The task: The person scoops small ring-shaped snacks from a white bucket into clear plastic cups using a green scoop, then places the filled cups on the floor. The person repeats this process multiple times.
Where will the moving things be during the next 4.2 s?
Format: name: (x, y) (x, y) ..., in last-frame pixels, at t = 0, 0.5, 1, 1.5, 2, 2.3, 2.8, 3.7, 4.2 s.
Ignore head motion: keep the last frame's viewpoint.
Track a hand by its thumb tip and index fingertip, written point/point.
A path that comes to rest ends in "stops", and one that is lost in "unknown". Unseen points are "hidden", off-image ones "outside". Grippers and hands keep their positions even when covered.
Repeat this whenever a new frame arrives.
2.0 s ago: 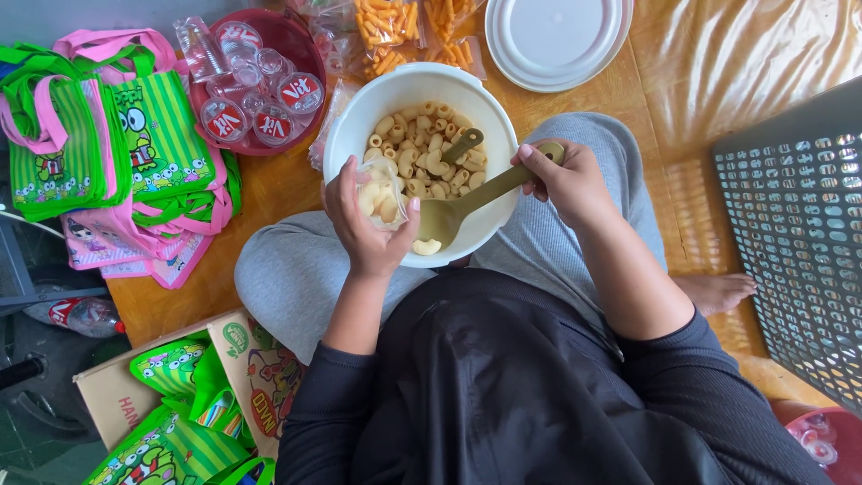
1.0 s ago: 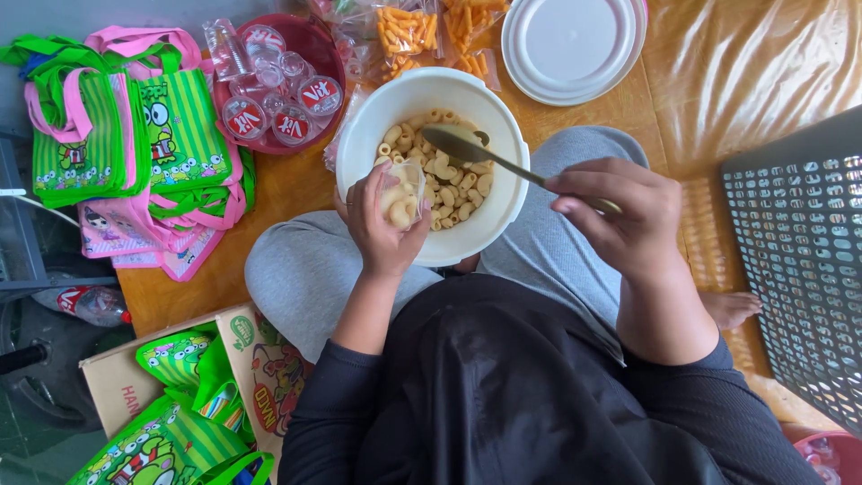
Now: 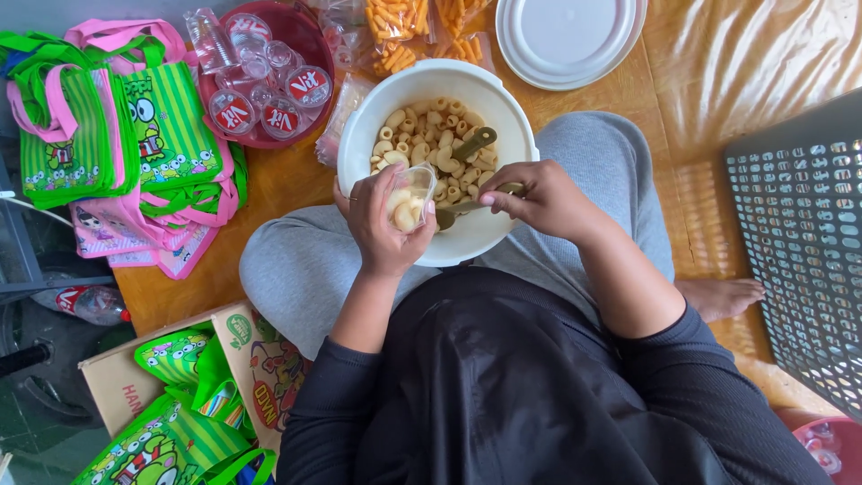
long green scoop: (471, 206) (516, 150) (460, 157) (455, 203) (449, 211) (440, 217) (473, 198) (481, 136) (453, 182)
clear plastic snack bag: (409, 201) (374, 194) (376, 186) (391, 202) (386, 194) (387, 194) (388, 205) (379, 187) (385, 205)
left hand: (434, 206)/(400, 164) (408, 195)/(353, 162) (404, 190)/(352, 156) (410, 203)/(384, 174) (412, 195)/(370, 161) (415, 198)/(373, 160) (413, 215)/(366, 170) (410, 196)/(362, 154) (414, 219)/(370, 170)
right hand: (480, 196)/(482, 194) (592, 123)/(577, 135) (522, 228)/(519, 212) (466, 227)/(468, 222) (453, 248)/(454, 243) (442, 238)/(443, 235) (517, 161)/(510, 173) (529, 161)/(526, 161) (479, 180)/(478, 176)

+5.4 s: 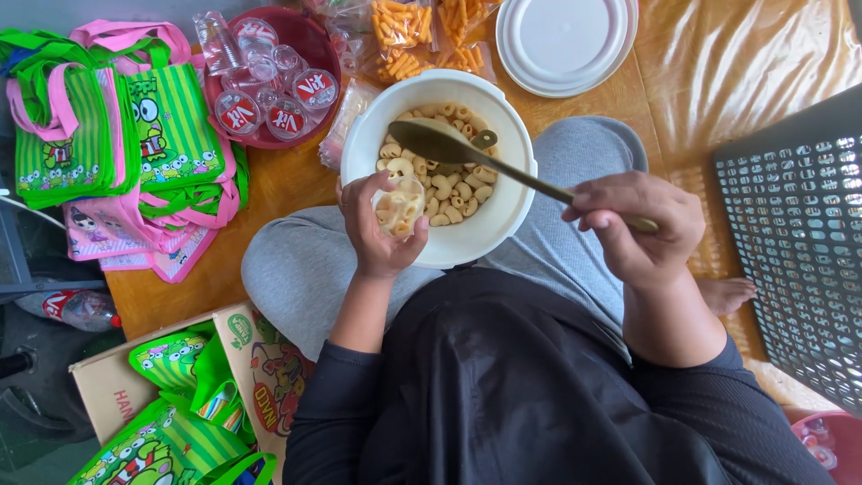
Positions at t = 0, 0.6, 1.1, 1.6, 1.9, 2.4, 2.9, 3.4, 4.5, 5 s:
long green scoop: (505, 168) (467, 204) (503, 179) (525, 147) (482, 165) (453, 189) (487, 195) (469, 134) (458, 169) (458, 169)
clear plastic snack bag: (399, 207) (404, 206) (394, 201) (398, 198) (398, 192) (398, 186) (391, 193) (389, 176) (388, 152) (412, 137)
left hand: (428, 220)/(387, 174) (409, 202)/(399, 183) (416, 208)/(383, 176) (426, 206)/(384, 167) (430, 203)/(381, 165) (401, 189)/(403, 175) (411, 190)/(382, 163) (408, 174)/(367, 136) (418, 174)/(369, 113) (442, 170)/(406, 114)
right hand: (586, 213)/(573, 205) (488, 208)/(492, 203) (561, 142)/(556, 150) (607, 127)/(592, 135) (565, 210)/(554, 202) (470, 205)/(478, 200) (529, 143)/(530, 158) (566, 134)/(539, 142) (385, 171)/(377, 138) (426, 100)/(417, 87)

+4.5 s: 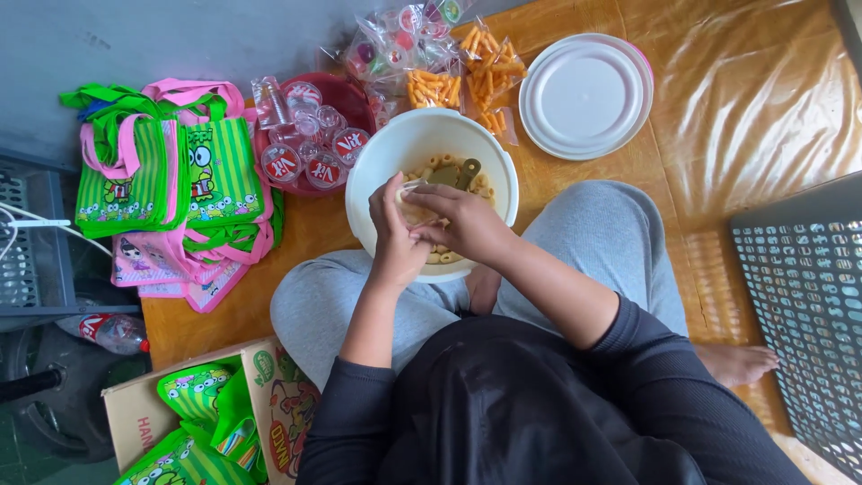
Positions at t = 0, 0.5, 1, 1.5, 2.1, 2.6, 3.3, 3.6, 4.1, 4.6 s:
clear plastic snack bag: (416, 209) (439, 195) (439, 201) (443, 199) (443, 195) (429, 216) (420, 215) (431, 220) (428, 226) (435, 222)
left hand: (442, 228)/(402, 174) (465, 227)/(434, 174) (459, 239)/(431, 179) (456, 242)/(428, 179) (455, 233)/(427, 182) (446, 208)/(425, 178) (427, 210)/(409, 179) (421, 201)/(424, 192) (409, 201)/(413, 198) (399, 211)/(399, 203)
right hand: (413, 227)/(408, 196) (454, 165)/(446, 152) (454, 167)/(452, 154) (462, 163)/(460, 150) (456, 169)/(460, 151) (438, 204)/(438, 191) (433, 196)/(436, 191) (438, 194)/(442, 183) (438, 194)/(442, 190) (452, 185)/(456, 185)

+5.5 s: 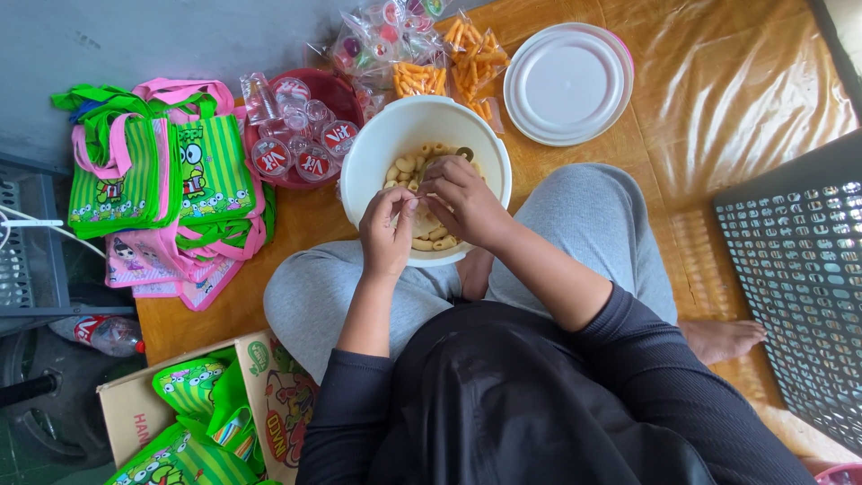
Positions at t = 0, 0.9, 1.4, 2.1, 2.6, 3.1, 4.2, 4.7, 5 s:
white plastic bucket: (426, 179) (426, 179) (426, 179) (428, 212) (496, 192) (492, 198) (491, 180) stops
clear plastic snack bag: (423, 216) (409, 212) (429, 206) (488, 3) stops
left hand: (412, 198)/(412, 196) (372, 188)/(374, 189) (360, 183)/(355, 177) (372, 226)/(348, 212) (398, 187)/(382, 174) (388, 200)/(381, 199) (364, 191)/(366, 194) (364, 193)/(366, 188) (373, 197)/(373, 188)
right hand: (422, 199)/(423, 193) (420, 188)/(427, 183) (450, 177)/(450, 189) (478, 200)/(472, 152) (554, 197)/(537, 182) (555, 196)/(541, 192) (551, 178)/(532, 160) stops

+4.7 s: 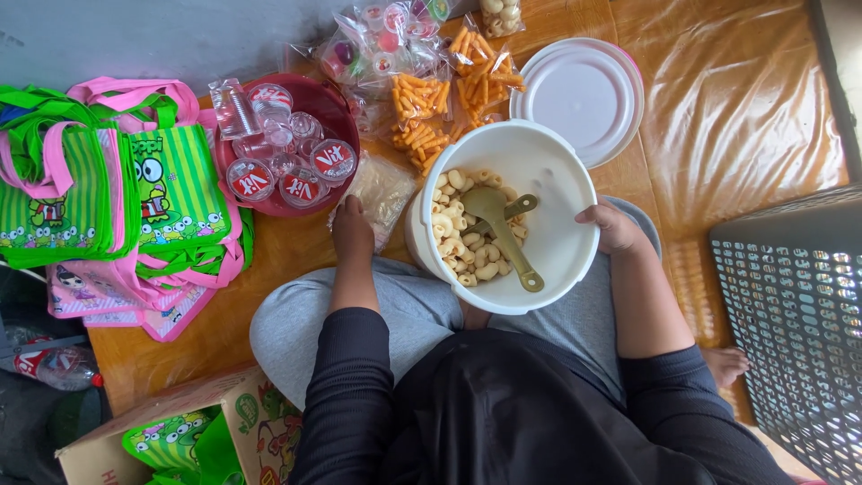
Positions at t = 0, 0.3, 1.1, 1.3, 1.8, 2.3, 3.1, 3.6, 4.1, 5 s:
white plastic bucket: (505, 217) (505, 216) (455, 227) (449, 225) (455, 227) stops
clear plastic snack bag: (379, 197) (378, 196) (348, 177) (333, 237) (454, 340) (417, 342) (493, 328) (492, 304) (466, 307) (463, 388)
left hand: (357, 217)/(359, 212) (366, 220)/(366, 210) (342, 211)/(312, 198) (325, 236)/(317, 237) (443, 295)/(429, 312) (414, 314)/(397, 326) (428, 325)/(401, 290) (462, 333)/(453, 302) (409, 305)/(412, 300) (476, 391)/(460, 326)
right hand: (574, 230)/(549, 200) (576, 227)/(549, 198) (519, 221)/(511, 177) (526, 218)/(530, 174) (452, 348)/(457, 316) (493, 306)/(495, 295) (511, 313)/(528, 324) (509, 309)/(512, 258) (486, 310)/(487, 301) (456, 388)/(461, 375)

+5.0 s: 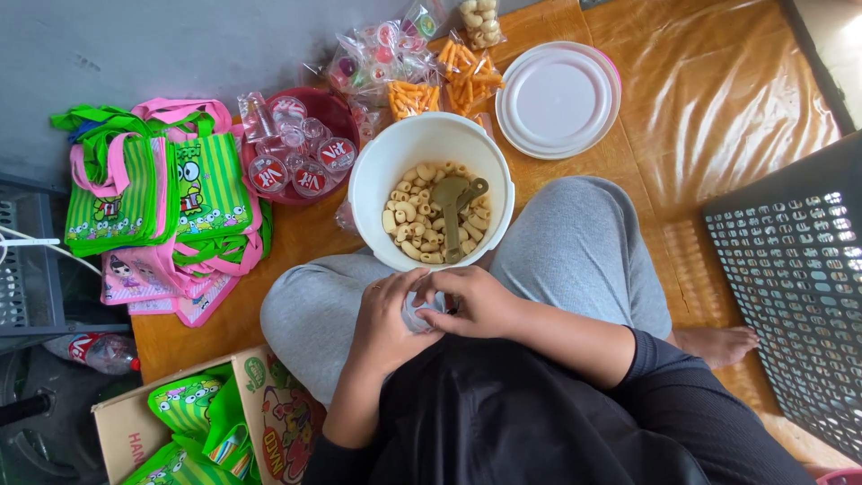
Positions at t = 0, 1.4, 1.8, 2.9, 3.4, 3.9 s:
long green scoop: (450, 213) (462, 208) (448, 217) (473, 249) (500, 211) (486, 187)
clear plastic snack bag: (423, 309) (413, 209) (389, 235) (394, 231) (380, 219) (390, 217)
left hand: (449, 333)/(431, 270) (431, 211)/(399, 175) (409, 229)/(372, 207) (419, 238)/(372, 197) (402, 226)/(370, 189) (416, 227)/(376, 185)
right hand: (420, 315)/(425, 304) (464, 215)/(456, 207) (435, 258)/(425, 248) (498, 222)/(493, 223) (561, 183)/(550, 185) (548, 213)/(537, 212)

